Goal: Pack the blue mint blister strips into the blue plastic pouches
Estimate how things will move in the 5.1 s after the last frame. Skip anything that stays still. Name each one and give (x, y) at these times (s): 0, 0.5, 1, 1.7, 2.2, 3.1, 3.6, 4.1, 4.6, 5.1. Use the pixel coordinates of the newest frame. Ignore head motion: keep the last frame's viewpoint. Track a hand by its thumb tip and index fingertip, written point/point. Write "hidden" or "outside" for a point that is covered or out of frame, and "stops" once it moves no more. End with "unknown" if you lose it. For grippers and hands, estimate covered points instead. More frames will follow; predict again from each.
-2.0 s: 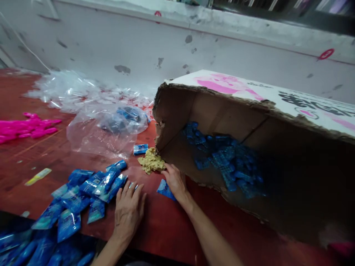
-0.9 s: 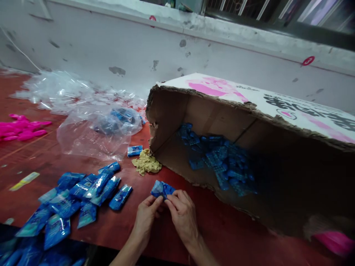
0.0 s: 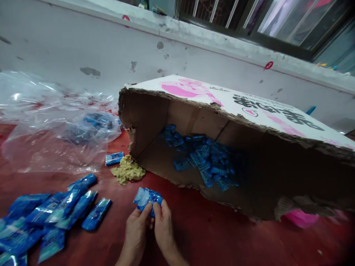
blue plastic pouch: (147, 201) (148, 200) (148, 202) (146, 206) (146, 212) (150, 214) (150, 220) (152, 220) (105, 209) (97, 209)
blue mint blister strip: (181, 164) (181, 164) (181, 165) (172, 204) (164, 207) (154, 221) (152, 226) (155, 225) hidden hidden
left hand: (154, 203)/(152, 207) (155, 202)/(155, 209) (146, 203)/(144, 211) (144, 209)/(144, 212) (143, 210)/(143, 219) (146, 210)/(152, 212) (150, 215)/(159, 211) (152, 217)/(159, 217) (98, 211)/(115, 208) (135, 214)/(138, 211)
right hand: (156, 202)/(153, 208) (159, 199)/(157, 210) (179, 171)/(177, 164) (175, 206)/(175, 193) (169, 214)/(173, 200) (160, 225)/(162, 207) (156, 235)/(162, 203) (159, 231)/(159, 206) (154, 220)/(150, 207) (154, 195)/(152, 197)

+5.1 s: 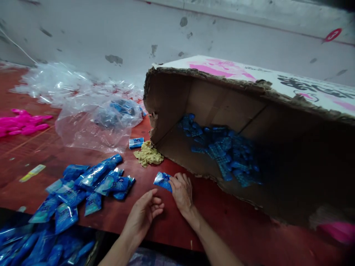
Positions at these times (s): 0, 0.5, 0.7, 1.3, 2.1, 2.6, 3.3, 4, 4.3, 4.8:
blue plastic pouch: (163, 180) (162, 188) (163, 187) (160, 192) (172, 189) (168, 190) (166, 190) (164, 199) (166, 202) (169, 204)
blue mint blister strip: hidden hidden hidden hidden hidden (221, 170) (179, 201) (171, 207) (171, 212) (173, 211)
left hand: (155, 193)/(157, 191) (165, 186)/(163, 190) (167, 186)/(165, 190) (163, 191)/(162, 194) (178, 193)/(176, 196) (167, 193)/(166, 198) (163, 191)/(164, 197) (166, 193)/(168, 195) (167, 198)/(173, 193) (172, 206)/(176, 201)
right hand: (172, 180)/(169, 181) (171, 189)/(168, 192) (173, 185)/(169, 190) (173, 185)/(171, 181) (184, 184)/(183, 195) (217, 172)/(220, 167) (178, 205)/(175, 192) (174, 211)/(170, 197) (176, 214)/(176, 189) (181, 216)/(178, 189)

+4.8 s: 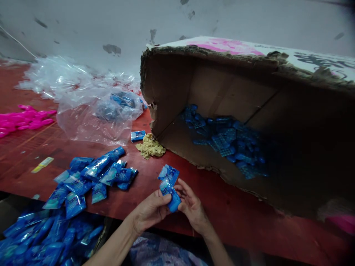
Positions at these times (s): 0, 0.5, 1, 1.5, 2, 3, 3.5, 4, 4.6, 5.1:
blue plastic pouch: (170, 194) (167, 193) (130, 176) (138, 167) (107, 172) hidden hidden hidden hidden hidden
pile of filled blue pouches: (89, 180) (89, 180) (89, 180) (68, 182) (79, 191) outside hidden hidden hidden hidden
left hand: (173, 197)/(177, 192) (173, 190)/(179, 194) (125, 179)/(137, 178) (129, 173)/(130, 162) (100, 172)/(105, 165) (100, 241)/(105, 230) unknown
right hand: (182, 206)/(179, 180) (178, 196)/(180, 181) (177, 187)/(173, 179) (154, 188)/(154, 171) (103, 208)/(105, 177) (95, 171)/(99, 167) (63, 227)/(67, 216) (175, 179)/(170, 171) (160, 155)/(160, 152) (175, 180)/(172, 179)

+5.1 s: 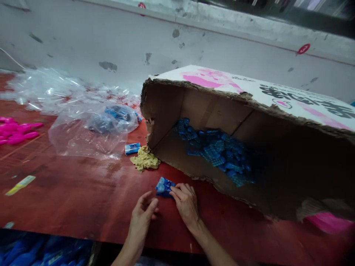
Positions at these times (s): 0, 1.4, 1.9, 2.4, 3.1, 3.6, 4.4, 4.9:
blue plastic pouch: (165, 187) hidden (201, 139) (200, 151) (199, 169) (169, 201) (158, 204) (155, 203)
bunch of blue mint blister strips: (227, 157) (227, 157) (219, 153) (219, 171) (217, 198) stops
blue mint blister strip: hidden hidden hidden hidden (196, 204) (196, 204) (193, 202) (181, 203)
right hand: (171, 192)/(168, 191) (192, 171)/(189, 165) (226, 143)/(228, 137) (226, 157)/(226, 150) (217, 176)/(217, 163) (181, 202)/(181, 193) (186, 202)/(186, 195) (179, 204)/(179, 194)

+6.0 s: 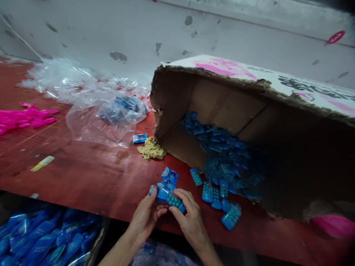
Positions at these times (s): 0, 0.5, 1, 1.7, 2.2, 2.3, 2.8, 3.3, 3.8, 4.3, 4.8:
blue plastic pouch: (161, 193) (162, 192) (156, 189) (165, 188) (167, 192) (166, 194) (167, 198) (166, 194) (160, 194) (93, 168) (93, 168)
blue mint blister strip: (176, 202) (176, 203) (170, 197) (170, 200) (169, 200) (168, 202) hidden hidden hidden hidden hidden
left hand: (159, 189)/(163, 193) (161, 188)/(164, 191) (164, 189)/(165, 190) (169, 192)/(172, 194) (166, 191)/(171, 190) (166, 194)/(172, 191) (167, 199)/(172, 200) (169, 195)/(175, 197) (163, 195)/(169, 197) (140, 192)/(143, 190) (157, 188)/(157, 187)
right hand: (175, 206)/(172, 193) (174, 207)/(170, 193) (172, 205)/(170, 192) (173, 201)/(173, 195) (172, 207)/(173, 192) (169, 211)/(176, 186) (171, 213)/(172, 189) (174, 201)/(176, 183) (167, 203)/(169, 186) (175, 183)/(172, 184) (171, 183)/(168, 181)

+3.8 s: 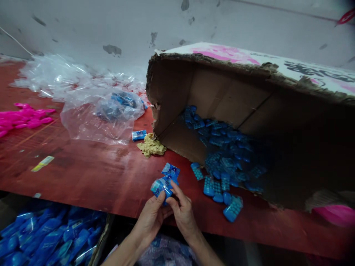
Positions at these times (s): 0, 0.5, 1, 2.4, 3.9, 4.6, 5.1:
blue plastic pouch: (161, 189) (93, 166) stops
blue mint blister strip: (197, 171) (197, 171) (197, 171) (197, 171) (197, 171) (192, 166) (185, 178)
left hand: (164, 190)/(170, 192) (141, 188)/(144, 187) (158, 184)/(158, 183) (175, 181)/(173, 186) (170, 183)/(170, 188) (165, 183)/(165, 190) (163, 182)/(165, 189)
right hand: (168, 198)/(170, 182) (176, 178)/(173, 179) (172, 179)/(169, 177) (177, 181)/(176, 189) (177, 186)/(180, 173) (188, 171)/(189, 162) (190, 177)/(189, 164)

